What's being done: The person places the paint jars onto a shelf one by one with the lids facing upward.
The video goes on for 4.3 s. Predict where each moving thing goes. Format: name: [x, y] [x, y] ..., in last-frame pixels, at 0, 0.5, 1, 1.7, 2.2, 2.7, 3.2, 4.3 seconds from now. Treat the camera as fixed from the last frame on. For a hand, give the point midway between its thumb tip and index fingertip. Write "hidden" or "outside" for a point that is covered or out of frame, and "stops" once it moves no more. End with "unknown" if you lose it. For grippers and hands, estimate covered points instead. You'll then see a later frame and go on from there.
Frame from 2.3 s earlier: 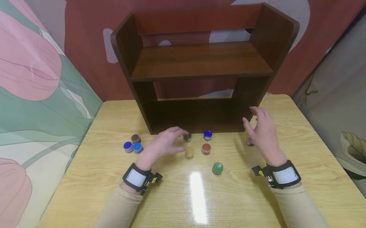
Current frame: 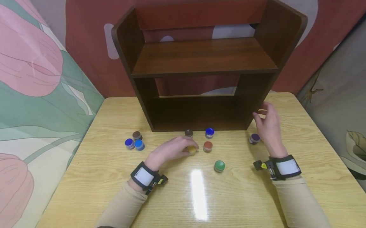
yellow paint jar: [192, 150] [193, 147] [194, 141] [194, 132] [191, 126] [185, 120] [179, 114] [167, 99]
left hand: [196, 152] [197, 148] [198, 142] [196, 132] [194, 127] [187, 120] [181, 115] [169, 99]

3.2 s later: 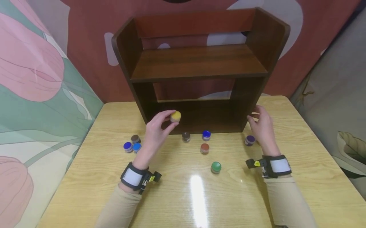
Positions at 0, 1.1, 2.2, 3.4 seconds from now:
yellow paint jar: [176, 117] [164, 101] [161, 85] [154, 72]
left hand: [178, 117] [166, 102] [163, 84] [157, 70]

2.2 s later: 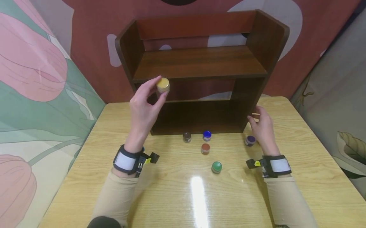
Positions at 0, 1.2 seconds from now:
yellow paint jar: [163, 85] [156, 72]
left hand: [165, 84] [159, 71]

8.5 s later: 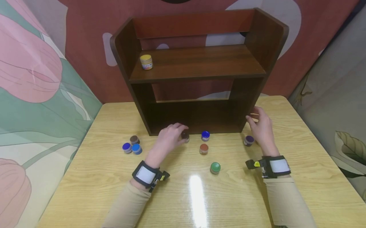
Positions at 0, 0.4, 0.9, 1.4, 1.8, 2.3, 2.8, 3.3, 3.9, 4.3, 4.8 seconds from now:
left hand: [189, 135] [190, 137] [190, 137] [188, 138] [189, 137] [188, 137] [187, 138] [187, 138] stops

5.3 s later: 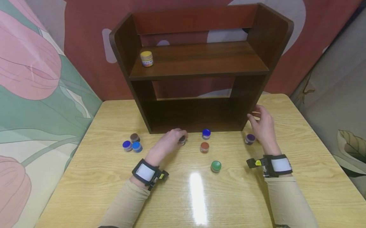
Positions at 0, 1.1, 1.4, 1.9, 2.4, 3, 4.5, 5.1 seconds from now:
dark brown paint jar: [182, 139] [185, 133] [186, 129] [187, 125] [187, 122] [186, 118] [180, 104] [179, 93]
left hand: [187, 140] [190, 133] [190, 131] [190, 126] [191, 122] [190, 118] [184, 105] [182, 94]

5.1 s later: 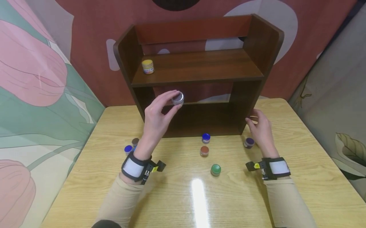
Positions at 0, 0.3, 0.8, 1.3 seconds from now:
dark brown paint jar: [178, 98] [178, 96] [179, 90] [177, 87]
left hand: [181, 99] [181, 96] [182, 91] [180, 86]

